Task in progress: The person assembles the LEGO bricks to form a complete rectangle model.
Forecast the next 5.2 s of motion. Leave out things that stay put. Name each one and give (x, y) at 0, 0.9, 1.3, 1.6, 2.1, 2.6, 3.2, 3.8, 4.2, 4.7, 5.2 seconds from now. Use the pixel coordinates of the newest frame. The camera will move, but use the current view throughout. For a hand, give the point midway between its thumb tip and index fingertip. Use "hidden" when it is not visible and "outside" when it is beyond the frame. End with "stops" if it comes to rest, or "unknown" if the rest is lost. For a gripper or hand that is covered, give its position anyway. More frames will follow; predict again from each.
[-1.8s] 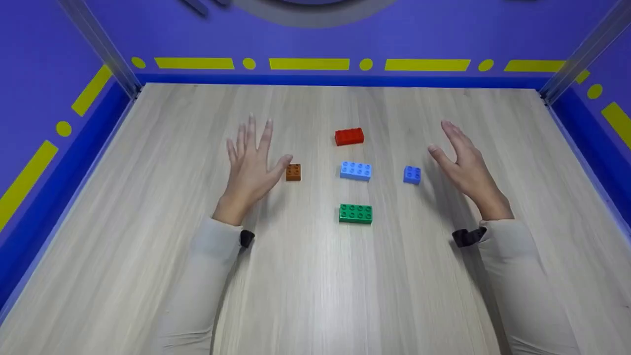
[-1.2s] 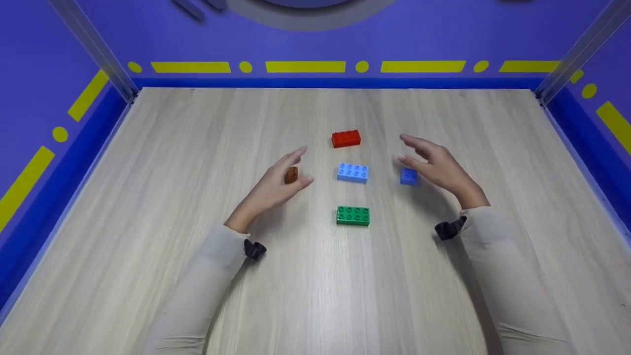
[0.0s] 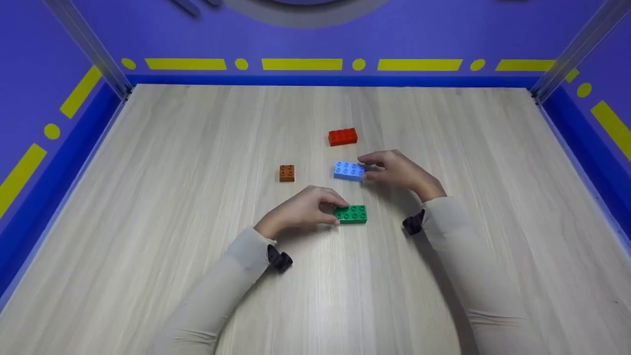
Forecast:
green 2x4 LEGO brick: (351, 214) (349, 213) (348, 213) (345, 213) (342, 212) (339, 208) (337, 202) (336, 198) stops
light blue 2x4 LEGO brick: (349, 171) (350, 172) (353, 176) (355, 178) (361, 183) (363, 185) (364, 187) (366, 190) (368, 191) stops
left hand: (348, 219) (346, 218) (343, 217) (341, 217) (338, 217) (335, 213) (333, 206) (333, 202) stops
right hand: (365, 173) (361, 178) (364, 182) (367, 184) (372, 190) (375, 192) (377, 193) (378, 195) (379, 197) stops

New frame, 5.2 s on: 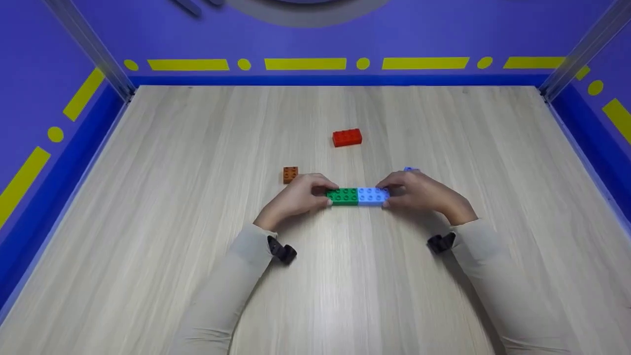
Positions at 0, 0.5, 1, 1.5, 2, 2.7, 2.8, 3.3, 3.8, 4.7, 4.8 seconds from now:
red 2x4 LEGO brick: (347, 137) (347, 137) (347, 137) (347, 137) (347, 137) (347, 137) (347, 137) (347, 138) (351, 143) (355, 150) (355, 151)
right hand: (384, 202) (384, 201) (382, 200) (375, 173) (370, 154) (360, 143) (360, 143) (357, 145) (359, 147) (364, 157) (364, 158)

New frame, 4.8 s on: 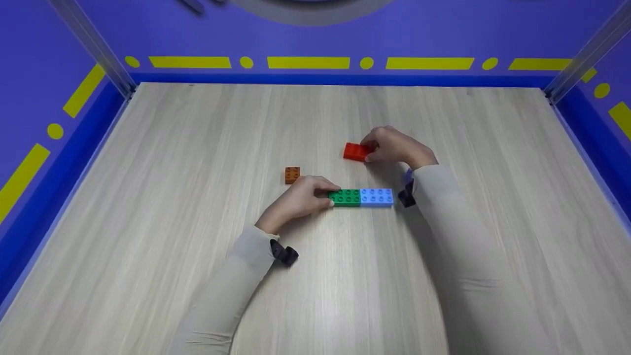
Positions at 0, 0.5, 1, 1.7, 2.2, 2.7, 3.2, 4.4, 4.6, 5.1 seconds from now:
red 2x4 LEGO brick: (358, 152) (361, 156) (363, 162) (366, 167) (365, 172) (365, 178) (364, 184) (363, 192) stops
right hand: (367, 158) (370, 162) (372, 168) (375, 172) (375, 178) (375, 185) (375, 190) (373, 199) stops

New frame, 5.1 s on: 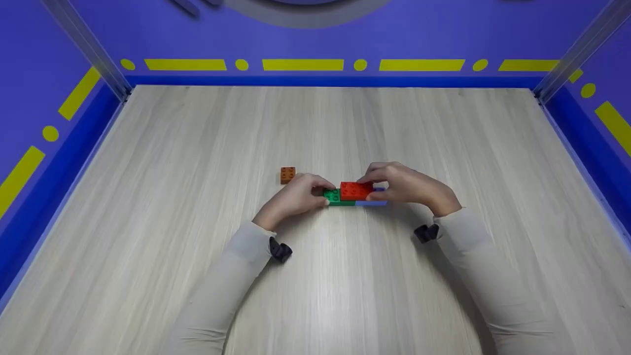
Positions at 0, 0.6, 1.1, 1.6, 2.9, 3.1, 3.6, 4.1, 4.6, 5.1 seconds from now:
left hand: (335, 200) (336, 199) (335, 199) (343, 196) stops
right hand: (367, 198) (365, 198) (365, 199) (364, 198) (364, 199) (364, 199) (365, 199) (365, 199) (371, 191) (385, 179)

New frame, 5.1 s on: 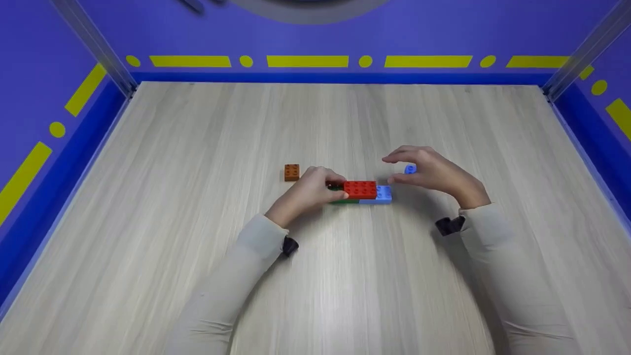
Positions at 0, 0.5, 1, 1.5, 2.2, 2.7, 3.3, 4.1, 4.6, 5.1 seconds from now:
blue 2x2 LEGO brick: (411, 171) (411, 171) (411, 171) (412, 174) (412, 174) (413, 174) (412, 174) (405, 174) (397, 177) (391, 181)
right hand: (389, 176) (403, 172) (413, 172) (417, 176) (418, 180) (419, 179) (418, 178) (411, 178) (403, 182) (397, 185)

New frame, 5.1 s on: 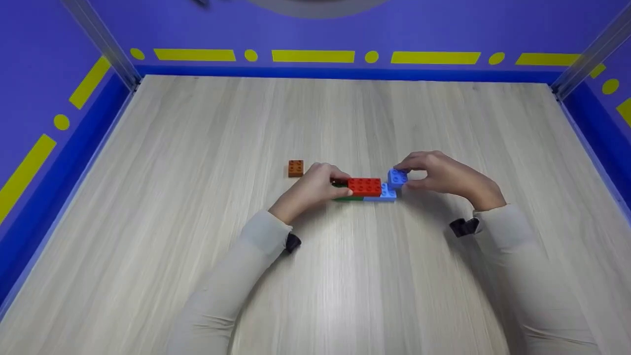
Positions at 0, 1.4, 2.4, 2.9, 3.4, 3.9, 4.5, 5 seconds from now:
left hand: (355, 190) (355, 190) (355, 190) (356, 190) (355, 190) (355, 190) (345, 182) (325, 174)
right hand: (403, 183) (395, 191) stops

